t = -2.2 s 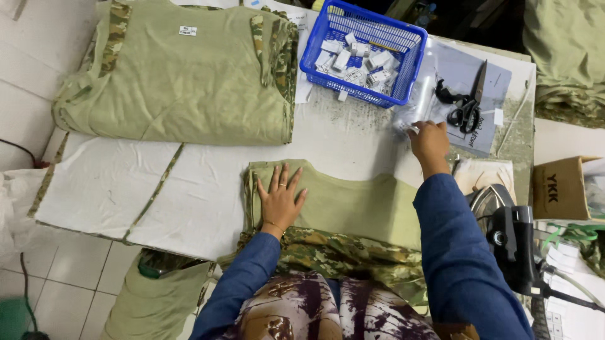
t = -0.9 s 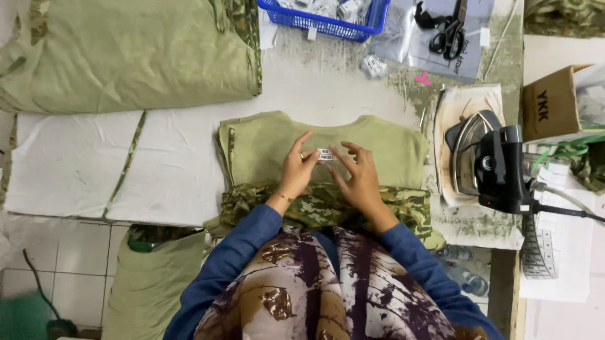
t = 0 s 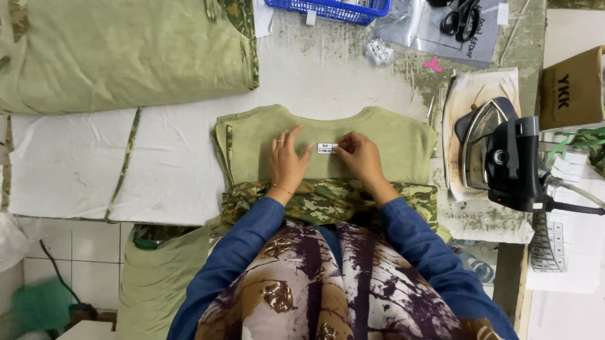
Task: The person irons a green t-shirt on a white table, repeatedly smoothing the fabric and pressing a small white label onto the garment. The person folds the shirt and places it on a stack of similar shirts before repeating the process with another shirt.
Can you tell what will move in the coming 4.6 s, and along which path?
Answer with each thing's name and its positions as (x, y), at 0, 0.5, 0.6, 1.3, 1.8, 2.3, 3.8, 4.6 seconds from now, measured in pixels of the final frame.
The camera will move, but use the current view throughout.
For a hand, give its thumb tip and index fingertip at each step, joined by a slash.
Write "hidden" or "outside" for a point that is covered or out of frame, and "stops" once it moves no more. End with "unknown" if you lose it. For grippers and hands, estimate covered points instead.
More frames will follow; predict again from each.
black steam iron: (506, 158) (506, 158) (506, 158) (509, 155) (347, 154) (472, 147) (508, 160) (508, 160)
left hand: (311, 146)/(300, 126) (314, 155)/(281, 118) (314, 156)/(281, 118) (273, 138)/(255, 118) (261, 135)/(248, 116) (264, 136)/(250, 120) (260, 130)/(258, 123) (263, 121)/(264, 106)
right hand: (336, 150)/(342, 143) (336, 153)/(355, 146) (336, 153)/(355, 145) (513, 123)/(543, 128) (318, 169)/(324, 140) (465, 111)/(489, 111) (396, 135)/(397, 129) (380, 128)/(381, 111)

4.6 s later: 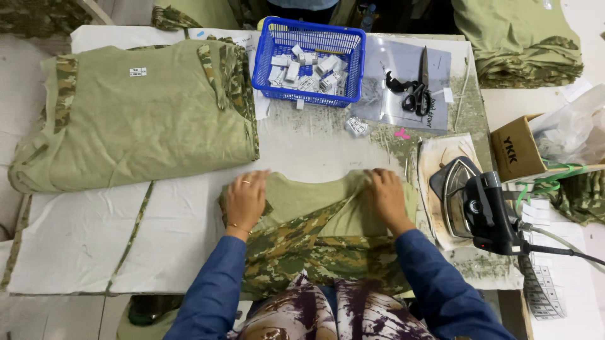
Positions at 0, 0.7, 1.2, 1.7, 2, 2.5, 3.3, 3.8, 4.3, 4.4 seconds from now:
small white label: hidden hidden hidden hidden hidden (360, 123) (320, 206) stops
green and camouflage t-shirt: (317, 208) (318, 215) (321, 224) (320, 215) stops
left hand: (265, 186)/(265, 174) (318, 228)/(317, 222) (294, 261)/(273, 268) (280, 196)/(268, 177) (274, 193)/(260, 174) (273, 191)/(258, 174) (311, 209)/(284, 183) (309, 212)/(286, 184) (242, 219)/(237, 208) (230, 222)/(227, 211)
right hand: (366, 187)/(366, 173) (334, 215)/(341, 212) (368, 282)/(376, 269) (374, 179)/(394, 164) (365, 128)/(365, 124) (360, 126)/(359, 120) (328, 210)/(342, 200) (326, 209)/(342, 201) (481, 180)/(500, 188) (466, 176)/(486, 185)

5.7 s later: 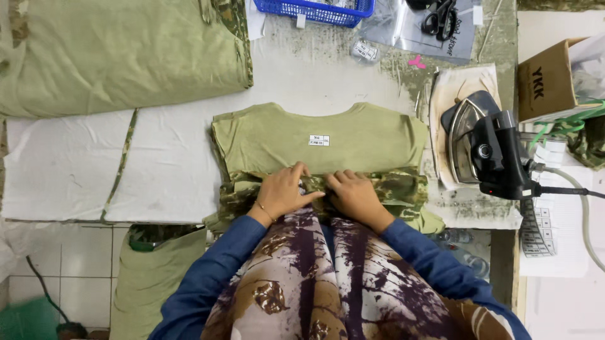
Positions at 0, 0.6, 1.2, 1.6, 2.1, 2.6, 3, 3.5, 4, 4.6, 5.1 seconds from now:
black steam iron: (491, 151) (491, 151) (491, 151) (491, 151) (491, 151) (491, 151) (491, 151) (491, 151) (491, 151) (472, 144) (349, 141)
small white label: hidden hidden hidden hidden hidden hidden (361, 44) (322, 144) stops
green and camouflage t-shirt: (320, 187) (323, 185) (311, 167) (319, 152) (319, 150) (316, 153) stops
left hand: (321, 192)/(305, 175) (262, 202)/(253, 213) (269, 154)/(269, 160) (266, 126)/(256, 119) (261, 115)/(252, 112) (286, 139)/(285, 115) (285, 140)/(283, 116) (305, 147)/(276, 118) (307, 149)/(277, 114) (261, 131)/(247, 111) (256, 138)/(249, 126)
right hand: (331, 195)/(328, 178) (397, 194)/(385, 192) (346, 165)/(349, 164) (389, 128)/(392, 121) (384, 117)/(387, 113) (368, 50)/(371, 41) (365, 55)/(367, 50) (329, 148)/(342, 140) (326, 147)/(340, 141) (452, 116)/(475, 120) (319, 143)/(333, 121)

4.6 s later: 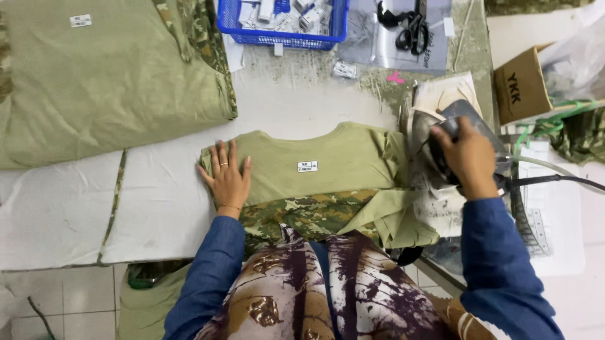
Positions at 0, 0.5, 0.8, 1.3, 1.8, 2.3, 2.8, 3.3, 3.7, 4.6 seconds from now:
black steam iron: (456, 153) (335, 163) (462, 150) (482, 161) stops
small white label: hidden hidden hidden hidden hidden hidden hidden (340, 63) (310, 165) (309, 163)
green and camouflage t-shirt: hidden hidden hidden (352, 221) (310, 183) (307, 159) (300, 172) stops
left hand: (249, 160)/(233, 141) (243, 171)/(235, 159) (282, 193)/(282, 184) (337, 229)/(334, 205) (250, 160)/(243, 160) (241, 139)/(236, 124) (271, 163)/(260, 143) (264, 161)/(250, 140) (265, 161)/(247, 142) (297, 167)/(263, 138)
right hand: (433, 128)/(456, 129) (305, 168)/(317, 145) (455, 120)/(478, 123) (370, 200)/(369, 195) (364, 147)/(379, 145) (362, 135)/(369, 126) (344, 64)/(345, 64) (340, 72)/(340, 61) (318, 174)/(312, 160) (318, 165)/(332, 154)

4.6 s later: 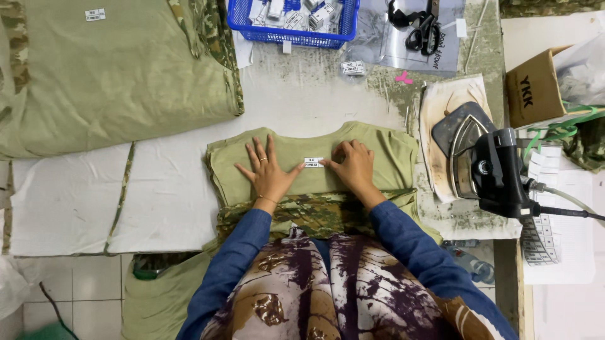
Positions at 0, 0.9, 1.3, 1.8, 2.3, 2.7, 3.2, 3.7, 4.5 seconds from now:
black steam iron: (491, 168) (461, 152) (312, 163) (483, 165) (493, 170) stops
green and camouflage t-shirt: hidden hidden hidden (299, 214) (316, 186) (317, 174) (312, 170) (311, 172) (309, 178)
left hand: (302, 166)/(270, 136) (238, 152)/(222, 135) (238, 155)/(230, 145) (276, 223)/(273, 217) (257, 178)/(247, 172) (263, 147)/(259, 142) (257, 136)/(256, 134) (272, 147)/(258, 142) (292, 169)/(286, 146)
right hand: (323, 165)/(338, 155) (445, 130)/(466, 119) (281, 179)/(284, 155) (485, 132)/(505, 135) (390, 167)/(390, 164) (388, 149)/(386, 145) (365, 137)/(373, 135) (370, 150)/(370, 132) (349, 181)/(354, 150)

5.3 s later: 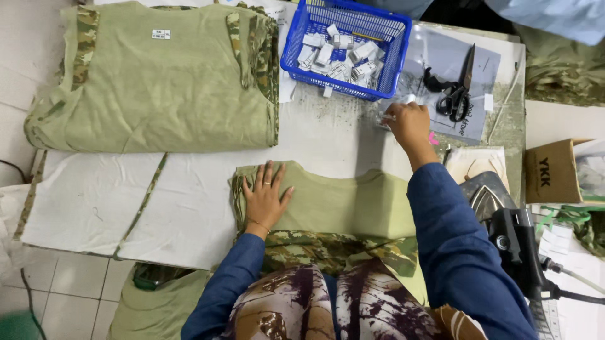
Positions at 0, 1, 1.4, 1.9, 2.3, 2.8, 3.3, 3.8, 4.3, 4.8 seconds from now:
black steam iron: (507, 244) (507, 244) (507, 244) (505, 243) (358, 207) (479, 225) (497, 240) stops
small white label: (389, 117) (339, 205) (335, 205) (335, 207) (335, 207) (335, 207) (335, 207) hidden hidden hidden
green and camouflage t-shirt: hidden hidden hidden hidden hidden (350, 257) (349, 245) (336, 212) (337, 213) (331, 207)
left hand: (292, 189)/(284, 166) (326, 207)/(299, 173) (327, 207)/(301, 173) (293, 202)/(279, 181) (317, 254)/(313, 248) (348, 272)/(345, 259) (333, 258)/(331, 244) (281, 177)/(273, 174) (316, 214)/(322, 193) (303, 193)/(300, 171)
right hand: (387, 122)/(390, 113) (343, 209)/(362, 203) (341, 210)/(360, 204) (512, 210)/(530, 221) (326, 224)/(331, 198) (475, 194)/(498, 201) (387, 233)/(385, 220) (400, 191)/(404, 185) (383, 192)/(383, 185) (380, 158)/(382, 154)

